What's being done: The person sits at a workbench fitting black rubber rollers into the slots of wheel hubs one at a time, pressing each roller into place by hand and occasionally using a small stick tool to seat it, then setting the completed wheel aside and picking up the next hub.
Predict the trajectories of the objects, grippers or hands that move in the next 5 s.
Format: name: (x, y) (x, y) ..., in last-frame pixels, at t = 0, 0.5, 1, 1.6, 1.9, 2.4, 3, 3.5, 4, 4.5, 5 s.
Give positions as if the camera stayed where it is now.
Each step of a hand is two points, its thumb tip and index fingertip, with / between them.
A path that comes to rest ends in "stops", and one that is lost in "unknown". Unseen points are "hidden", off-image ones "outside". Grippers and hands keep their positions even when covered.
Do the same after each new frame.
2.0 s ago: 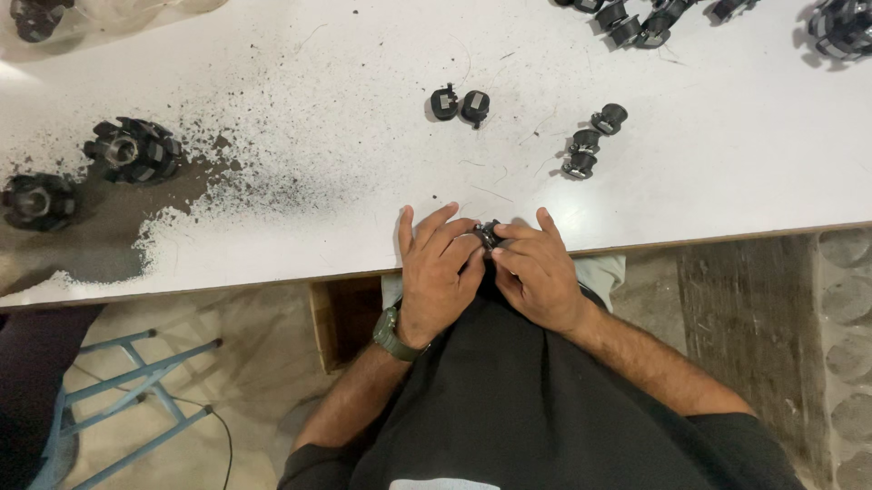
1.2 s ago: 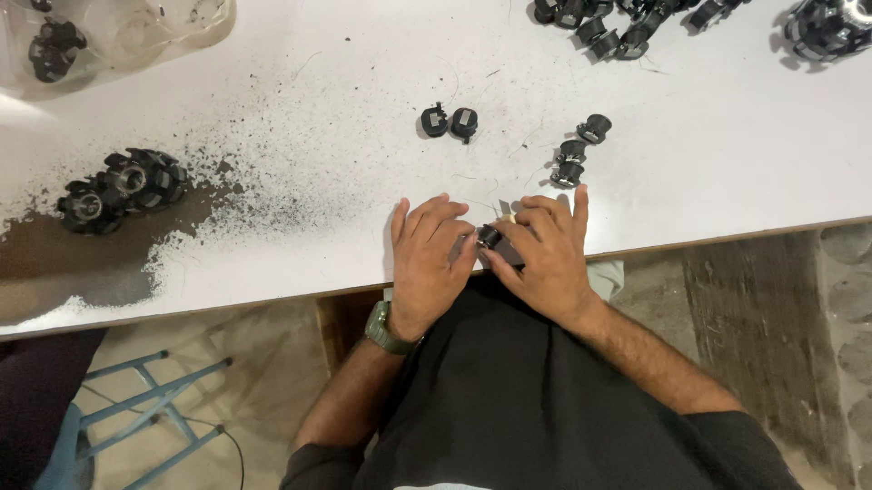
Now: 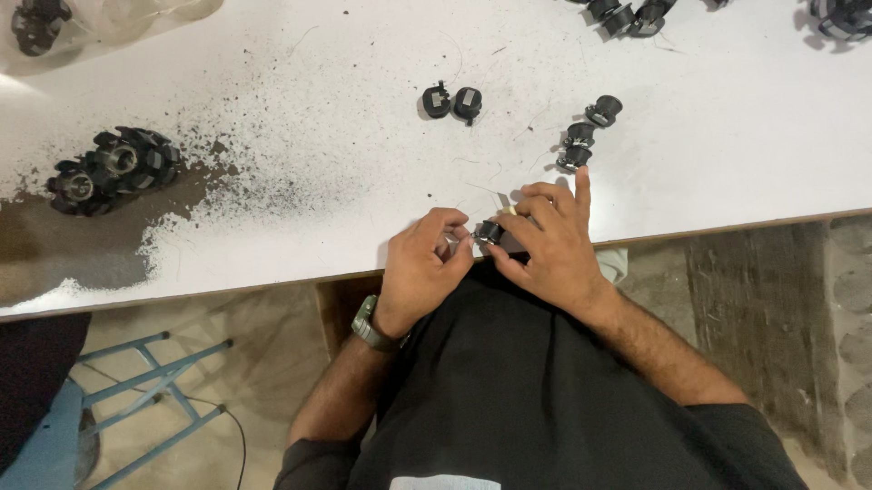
small black coil bobbin: (486, 233) (487, 233) (490, 228) (490, 228) (494, 226) (491, 228) (488, 236) (497, 231) (496, 231) (557, 155) (597, 127)
small black coil bobbin: (604, 110) (604, 110) (604, 110) (604, 110) (604, 110) (604, 110) (604, 110) (604, 110) (604, 110) (604, 110) (643, 82)
small blade tool with taped handle: (505, 206) (505, 256) (517, 233) (509, 205) (511, 205) (509, 206) (503, 209) (506, 254) (505, 252) (561, 176) (575, 137)
left hand: (466, 241)/(462, 225) (470, 239)/(468, 234) (474, 235)/(469, 224) (476, 243)/(477, 233) (466, 239)/(469, 221) (474, 239)/(475, 229) (466, 240)/(467, 237) (480, 239)/(476, 232) (480, 240)/(479, 233) (508, 290)/(503, 274) (519, 261)/(519, 250)
right hand: (492, 249)/(497, 222) (500, 259)/(502, 245) (514, 242)/(514, 234) (494, 246)/(503, 220) (495, 245)/(507, 221) (494, 245)/(506, 221) (498, 256)/(497, 223) (505, 260)/(510, 247) (506, 255)/(503, 248) (561, 178)/(559, 167) (588, 144)/(573, 146)

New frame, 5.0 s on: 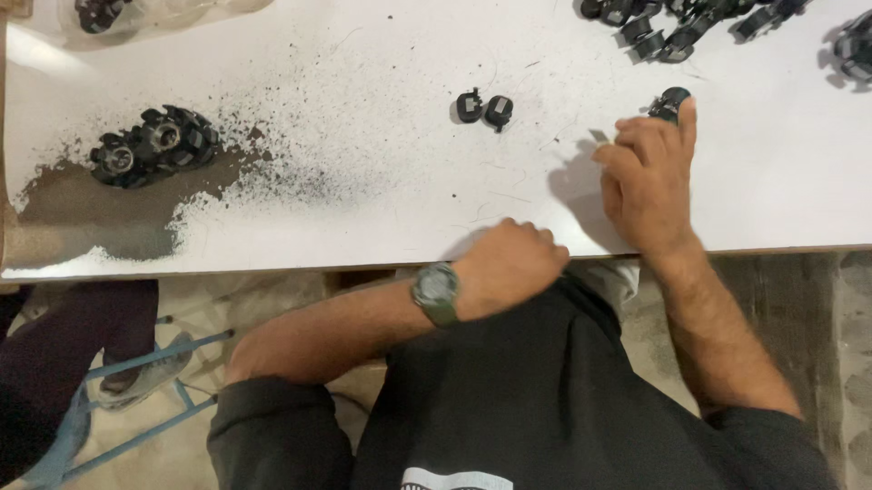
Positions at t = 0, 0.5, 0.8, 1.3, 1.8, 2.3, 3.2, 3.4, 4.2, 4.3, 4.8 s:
small black coil bobbin: (622, 143) (661, 119) stops
small black coil bobbin: (499, 110) (499, 110) (500, 208) (516, 231) stops
small blade tool with taped handle: (601, 151) (591, 162) (549, 187) (538, 208) (543, 209) (531, 252) (522, 253) (519, 250) (530, 254) (528, 268) (528, 267)
left hand: (536, 265)/(537, 256) (524, 119)/(492, 109) (513, 215)/(518, 204) (504, 245)/(515, 221) (500, 245)/(497, 231) (500, 241)/(500, 230) (495, 240)/(497, 235) stops
right hand: (612, 159)/(598, 159) (604, 184)/(592, 173) (530, 249)/(541, 203) (515, 248)/(531, 222) (520, 249)/(537, 228) (524, 259)/(526, 246) (517, 258)/(521, 254) (519, 258)/(519, 255) (530, 264)/(539, 258) (524, 272)/(535, 265) (519, 257)/(521, 254)

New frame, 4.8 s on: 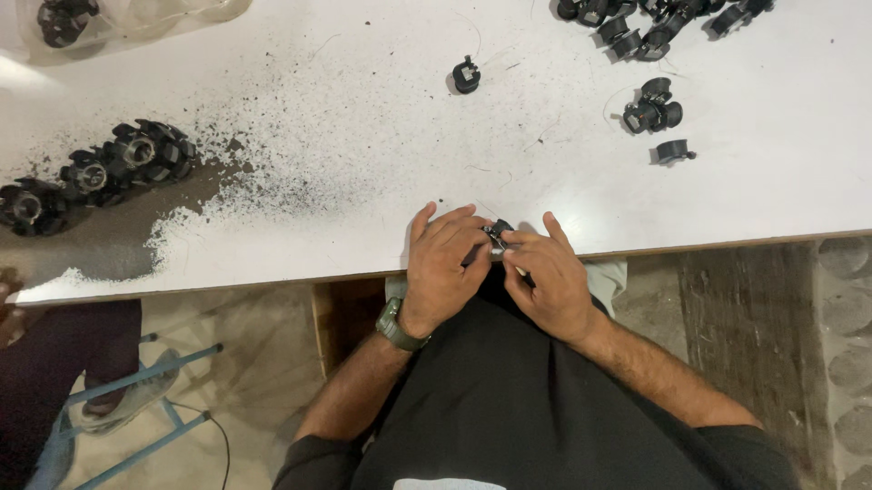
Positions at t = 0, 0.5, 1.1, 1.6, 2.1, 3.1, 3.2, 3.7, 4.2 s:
small black coil bobbin: (499, 235) (497, 233) (498, 230) (501, 233) (498, 240) (501, 239) (504, 237) (517, 231) (589, 159)
small blade tool with taped handle: (518, 269) (510, 256) (517, 204) (524, 211) (514, 216) (510, 263) (509, 259) (537, 260) (597, 183)
left hand: (484, 246)/(486, 242) (482, 246)/(484, 240) (479, 241)/(481, 227) (477, 244)/(477, 238) (479, 235)/(478, 231) (483, 248)/(481, 246) (489, 246)/(487, 244) (497, 242)/(496, 236) (471, 158)/(443, 127)
right hand: (508, 260)/(510, 257) (508, 258)/(508, 252) (506, 247)/(508, 219) (505, 253)/(515, 228) (501, 259)/(509, 229) (506, 262)/(506, 258) (506, 257)/(506, 254) (522, 252)/(527, 243) (593, 188)/(601, 179)

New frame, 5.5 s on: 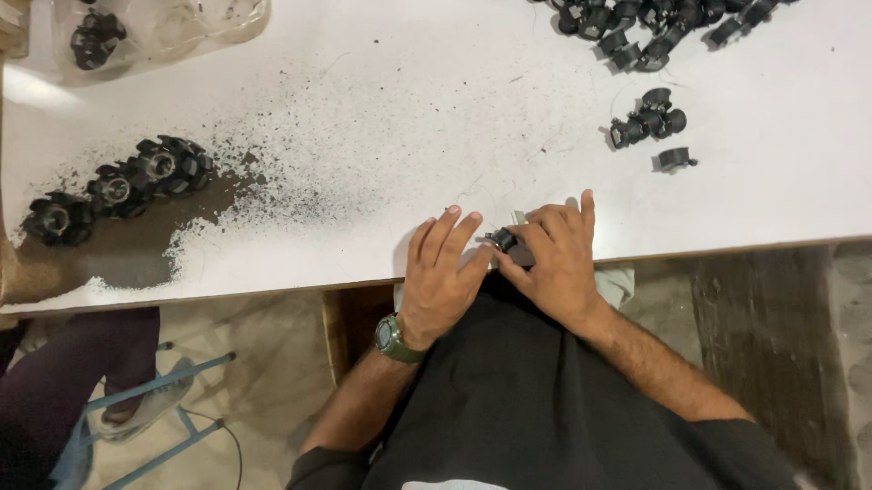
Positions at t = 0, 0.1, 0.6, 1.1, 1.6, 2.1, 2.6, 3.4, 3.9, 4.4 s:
small blade tool with taped handle: (520, 218) (520, 218) (523, 264) (519, 266) (520, 267) (513, 267) (523, 215) (516, 222) (514, 257) (518, 274)
right hand: (497, 256)/(512, 231) (497, 253)/(511, 229) (519, 266)/(518, 251) (511, 266)/(511, 257) (510, 266)/(512, 256) (508, 265)/(508, 260) (510, 258)/(515, 229) (502, 262)/(508, 235) (511, 266)/(507, 258) (505, 266)/(508, 259)

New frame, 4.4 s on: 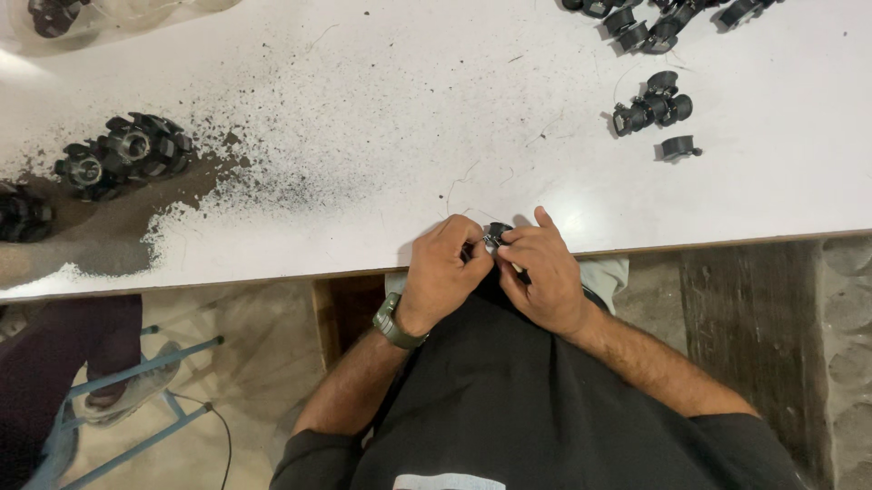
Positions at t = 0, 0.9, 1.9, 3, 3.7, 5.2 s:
small black coil bobbin: (629, 118) (629, 118) (607, 132) hidden hidden hidden
small black coil bobbin: (497, 235) (633, 119) hidden hidden hidden hidden
small blade tool with taped handle: (515, 265) (466, 245) (603, 176) (572, 208) (545, 232) (533, 245)
black spoked stator hub: (142, 144) (153, 140) (517, 169) (390, 191) (509, 227) (505, 228)
black spoked stator hub: (155, 154) (166, 149) (522, 181) (385, 202) stops
black spoked stator hub: (87, 170) (80, 173) (338, 105) stops
left hand: (479, 244)/(474, 242) (179, 113)/(103, 97) (546, 219)/(510, 121) (404, 225)/(378, 137) (506, 233)/(497, 224) (504, 233)/(499, 228)
right hand: (501, 256)/(505, 250) (460, 251)/(461, 237) (610, 181)/(612, 171) (572, 222)/(589, 207) (536, 231)/(547, 222) (523, 243)/(530, 232)

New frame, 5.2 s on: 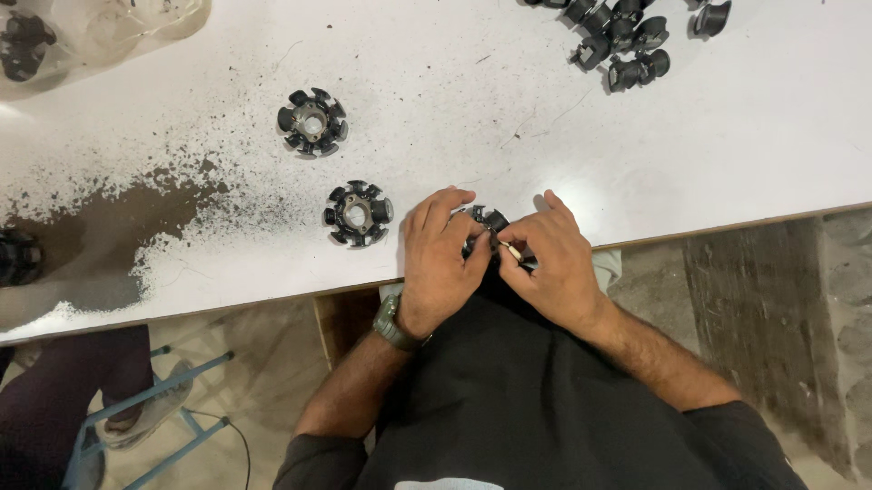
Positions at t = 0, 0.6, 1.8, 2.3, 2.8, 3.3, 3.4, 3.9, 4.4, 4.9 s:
small blade tool with taped handle: (512, 250) (510, 255) (522, 229) (519, 247) (514, 247) (518, 251) (513, 252) (515, 231) (545, 208) (488, 242)
black spoked stator hub: (481, 237) (480, 237) (484, 235) (488, 238) (487, 239) (486, 238) (487, 239) (499, 232) (619, 137) (619, 137)
black spoked stator hub: (357, 214) (357, 214) (357, 214) (357, 214) (357, 214) (357, 214) (357, 214) (357, 214) (444, 234) (452, 236)
left hand: (484, 240)/(478, 235) (480, 240)/(475, 236) (469, 225)/(470, 215) (476, 222)/(478, 208) (471, 224)/(471, 212) (467, 234)/(465, 222) (465, 235)/(464, 226) (453, 244)/(433, 219) (479, 254)/(426, 201) (451, 236)/(444, 226)
right hand: (503, 248)/(508, 238) (498, 250)/(499, 242) (510, 230)/(515, 222) (505, 246)/(511, 236) (500, 243)/(505, 233) (500, 243)/(506, 236) (498, 246)/(504, 239) (511, 230)/(515, 222) (555, 221)/(563, 210) (481, 244)/(482, 230)

